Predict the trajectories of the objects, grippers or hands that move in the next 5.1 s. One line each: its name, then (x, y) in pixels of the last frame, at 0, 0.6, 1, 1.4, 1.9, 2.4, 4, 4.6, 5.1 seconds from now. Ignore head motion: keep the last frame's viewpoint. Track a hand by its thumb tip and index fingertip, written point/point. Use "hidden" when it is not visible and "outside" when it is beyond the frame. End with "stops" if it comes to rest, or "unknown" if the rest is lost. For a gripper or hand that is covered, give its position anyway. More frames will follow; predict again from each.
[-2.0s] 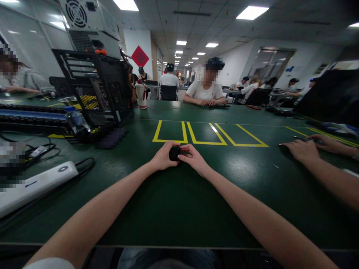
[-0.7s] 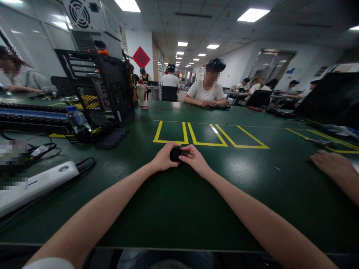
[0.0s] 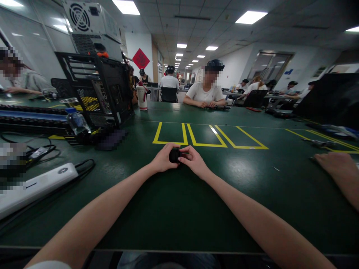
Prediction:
black computer mouse: (174, 155) (174, 156) (174, 155) (174, 154) (172, 153) (177, 164) hidden hidden (70, 206)
black plastic mouse shell: hidden (183, 157) (183, 156) (184, 157) (191, 158) (191, 167) hidden hidden hidden
left hand: (178, 164)/(180, 148) (177, 164)/(180, 148) (177, 164)/(180, 147) (177, 162)/(178, 146) (178, 160)/(176, 144) (183, 172)/(182, 154) unknown
right hand: (181, 159)/(181, 152) (183, 162)/(180, 153) (183, 158)/(181, 153) (182, 163)/(180, 152) (189, 161)/(189, 152) (189, 172)/(188, 163) (286, 202)/(288, 197) (280, 203)/(280, 199) (270, 201)/(270, 197)

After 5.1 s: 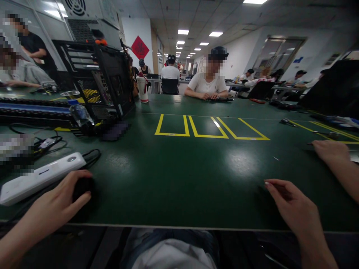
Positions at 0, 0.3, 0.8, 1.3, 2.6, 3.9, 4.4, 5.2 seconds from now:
black computer mouse: (82, 189) (153, 151) (176, 140) (175, 144) (177, 145) stops
left hand: (99, 185)/(100, 173) (157, 156)/(156, 147) (179, 144)/(178, 136) (179, 151)/(182, 137) (181, 152)/(184, 136) stops
right hand: (267, 186)/(267, 183) (220, 170)/(216, 167) (177, 138)/(176, 135) (181, 146)/(179, 140) stops

